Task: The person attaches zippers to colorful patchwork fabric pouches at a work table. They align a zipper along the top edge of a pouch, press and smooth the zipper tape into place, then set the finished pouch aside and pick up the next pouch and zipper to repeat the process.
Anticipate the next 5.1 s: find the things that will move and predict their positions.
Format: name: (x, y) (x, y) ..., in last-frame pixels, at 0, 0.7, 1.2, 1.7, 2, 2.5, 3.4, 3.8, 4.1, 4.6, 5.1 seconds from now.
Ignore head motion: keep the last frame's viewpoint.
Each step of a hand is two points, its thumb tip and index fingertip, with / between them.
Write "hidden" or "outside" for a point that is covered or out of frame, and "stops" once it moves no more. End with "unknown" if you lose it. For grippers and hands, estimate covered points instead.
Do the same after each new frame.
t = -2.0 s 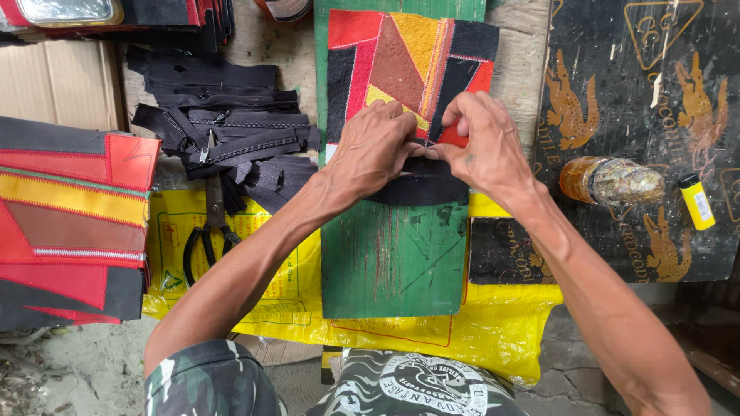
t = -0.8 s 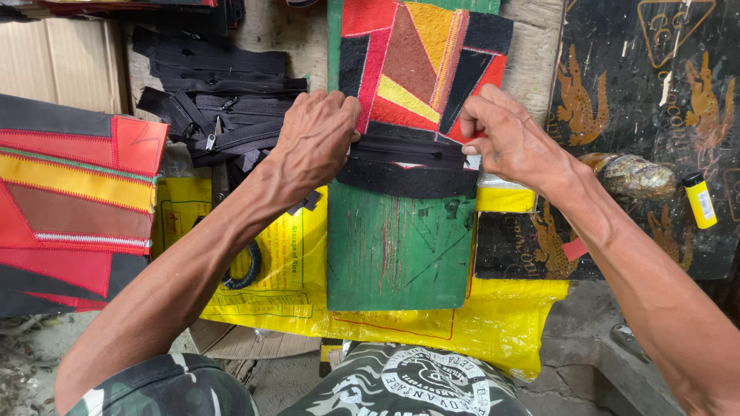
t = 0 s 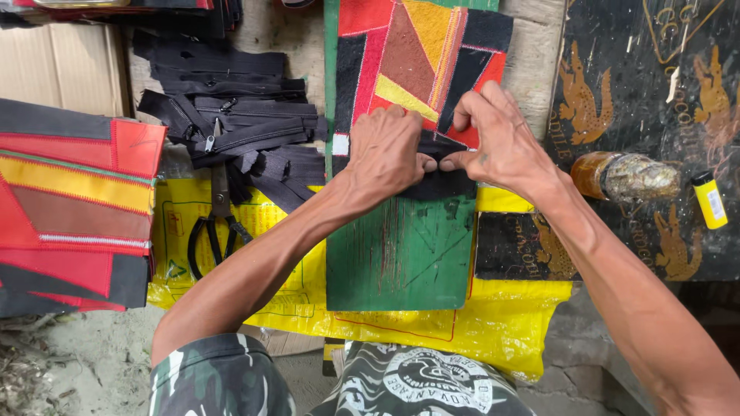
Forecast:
patchwork pouch panel with green triangle: (419, 95) (417, 96) (419, 89) (234, 127) (87, 170) (58, 190) (38, 217) stops
black zipper: hidden hidden outside outside outside outside outside outside (496, 100) (413, 120) (416, 123)
left hand: (429, 168)/(405, 141) (360, 132)/(337, 112) (392, 152)/(377, 119) (103, 114)/(62, 78) (1, 151)/outside outside outside outside (486, 68)/(508, 44) (407, 118)/(394, 92) (431, 176)/(427, 147)
right hand: (447, 168)/(466, 127) (464, 162)/(456, 137) (480, 125)/(496, 85) (503, 126)/(515, 78) (340, 192)/(338, 149) (157, 198)/(151, 165) outside outside (517, 79)/(512, 67) (446, 163)/(441, 139) (447, 168)/(438, 150)

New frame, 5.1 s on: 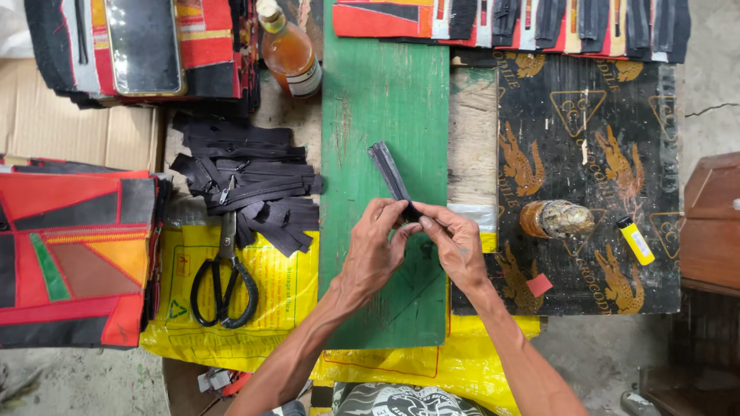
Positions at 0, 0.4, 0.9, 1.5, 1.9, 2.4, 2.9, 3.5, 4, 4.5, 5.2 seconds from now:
patchwork pouch panel with cream and green stripes: (395, 17) (395, 17) (395, 17) (395, 17) (395, 17) (395, 17) (395, 17) outside outside (418, 233) (416, 274)
black zipper: (394, 183) (359, 196) (387, 203) (387, 204) (386, 203) (377, 203) stops
left hand: (409, 226)/(405, 201) (371, 232)/(373, 214) (403, 205)/(397, 192) (398, 202)/(392, 193) (392, 194)/(387, 185) (329, 193)/(328, 183) (427, 69)/(431, 20) (423, 20)/(418, 14) outside (344, 232)/(353, 218) (364, 319)/(350, 317)
right hand: (423, 220)/(415, 206) (407, 221)/(399, 198) (427, 203)/(431, 194) (427, 199)/(431, 192) (409, 207)/(409, 189) (415, 197)/(421, 192) (420, 158)/(433, 164) (426, 230)/(428, 225) (460, 229)/(456, 234) (478, 244)/(475, 216) (476, 292)/(491, 287)

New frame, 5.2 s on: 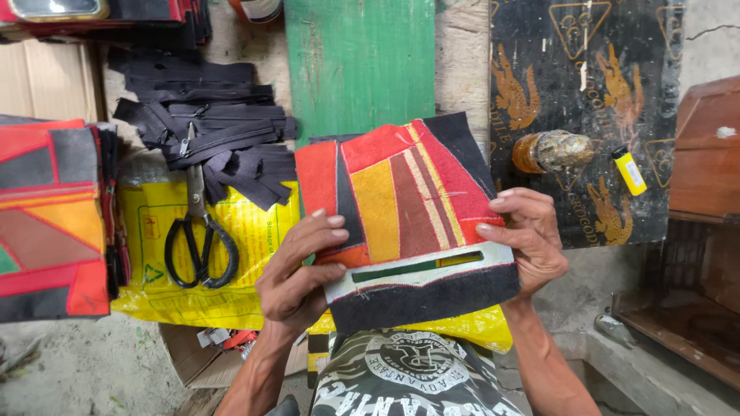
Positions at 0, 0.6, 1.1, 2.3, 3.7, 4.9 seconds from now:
patchwork pouch panel with cream and green stripes: (405, 220) (400, 264) (373, 233) (373, 235) (369, 189) (369, 187)
left hand: (352, 269)/(338, 268) (346, 256)/(343, 231) (328, 217)/(324, 205) (329, 221)/(325, 215) (335, 186)/(320, 173) (334, 182)/(321, 172)
right hand: (467, 234)/(482, 228) (455, 239)/(459, 213) (429, 203)/(433, 190) (430, 207)/(434, 192) (425, 155)/(438, 138) (422, 155)/(438, 136)

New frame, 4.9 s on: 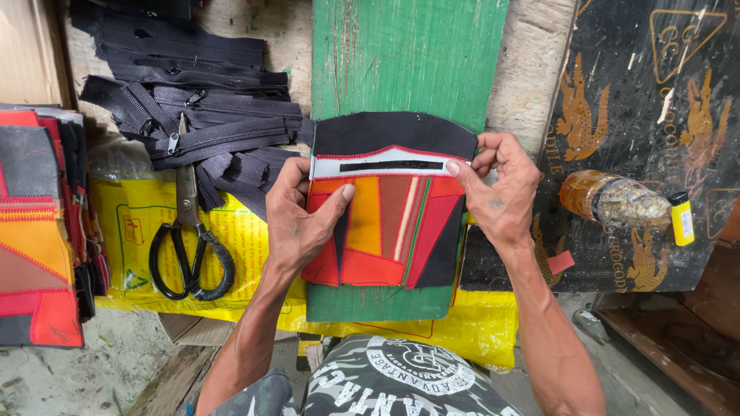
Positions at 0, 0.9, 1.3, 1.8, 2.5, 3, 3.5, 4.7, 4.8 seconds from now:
left hand: (348, 186)/(334, 172) (356, 174)/(346, 157) (355, 176)/(345, 158) (368, 189)/(363, 157) (324, 168)/(324, 152) (328, 157)/(321, 129) (326, 158)/(325, 116) (325, 157)/(322, 100) (326, 157)/(322, 98)
right hand: (450, 162)/(473, 143) (446, 171)/(449, 161) (444, 170)/(444, 157) (445, 170)/(441, 161) (427, 174)/(426, 156) (426, 175)/(427, 157) (432, 180)/(410, 158) (416, 189)/(389, 160) (416, 190)/(389, 161)

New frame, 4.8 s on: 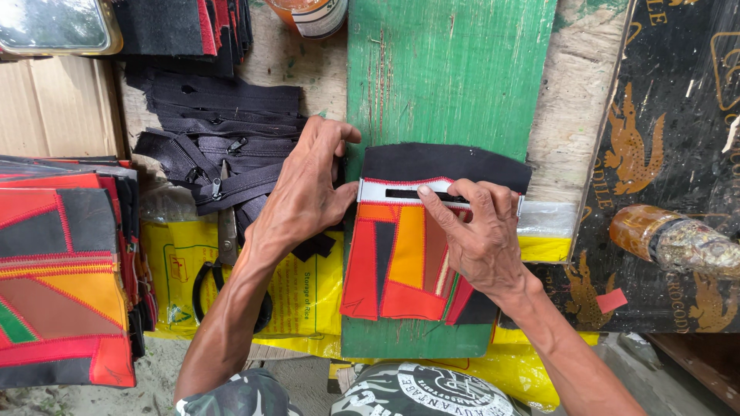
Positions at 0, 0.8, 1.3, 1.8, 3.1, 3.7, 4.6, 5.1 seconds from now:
black zipper: (428, 196) (431, 196) (433, 197) (433, 196) (436, 195) (434, 192) (424, 188) (432, 182)
left hand: (358, 190)/(355, 134) (357, 189)/(355, 131) (356, 190)/(356, 132) (359, 189)/(358, 131) (359, 189)/(356, 134) (355, 179)/(358, 155) (338, 180)/(341, 166) (429, 197)/(451, 172)
right hand: (450, 219)/(422, 193) (426, 211)/(412, 190) (416, 208)/(411, 188) (407, 203)/(397, 183) (396, 204)/(395, 182) (390, 198)/(391, 182) (460, 195)/(461, 180) (459, 189)/(456, 180)

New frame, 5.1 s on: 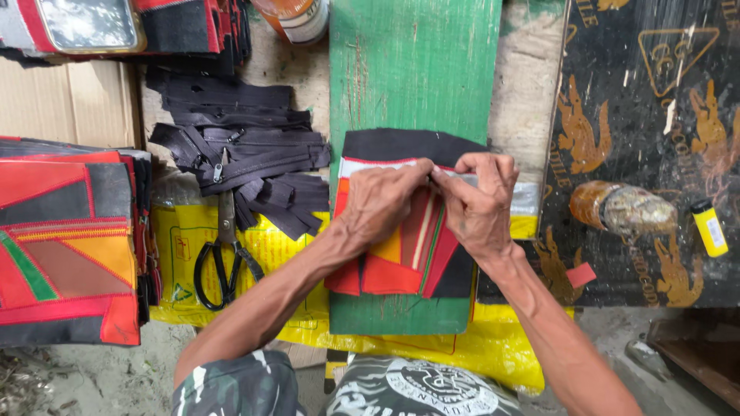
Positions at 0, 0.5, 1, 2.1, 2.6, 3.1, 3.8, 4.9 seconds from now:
patchwork pouch panel with cream and green stripes: (407, 215) (405, 213) (417, 206) (404, 113) (406, 112) stops
black zipper: (414, 174) (411, 171) (423, 168) (394, 159) (398, 160) (399, 163) stops
left hand: (413, 189)/(430, 164) (354, 168)/(352, 156) (369, 164)/(346, 142) (429, 231)/(419, 189) (444, 230)/(433, 179) (389, 219)/(361, 169) (439, 218)/(427, 170) (432, 224)/(428, 184)
right hand: (439, 180)/(434, 171) (459, 184)/(464, 161) (490, 163)/(504, 148) (455, 217)/(445, 206) (454, 216)/(445, 200) (467, 215)/(456, 192) (443, 206)/(439, 174) (436, 156)/(441, 133)

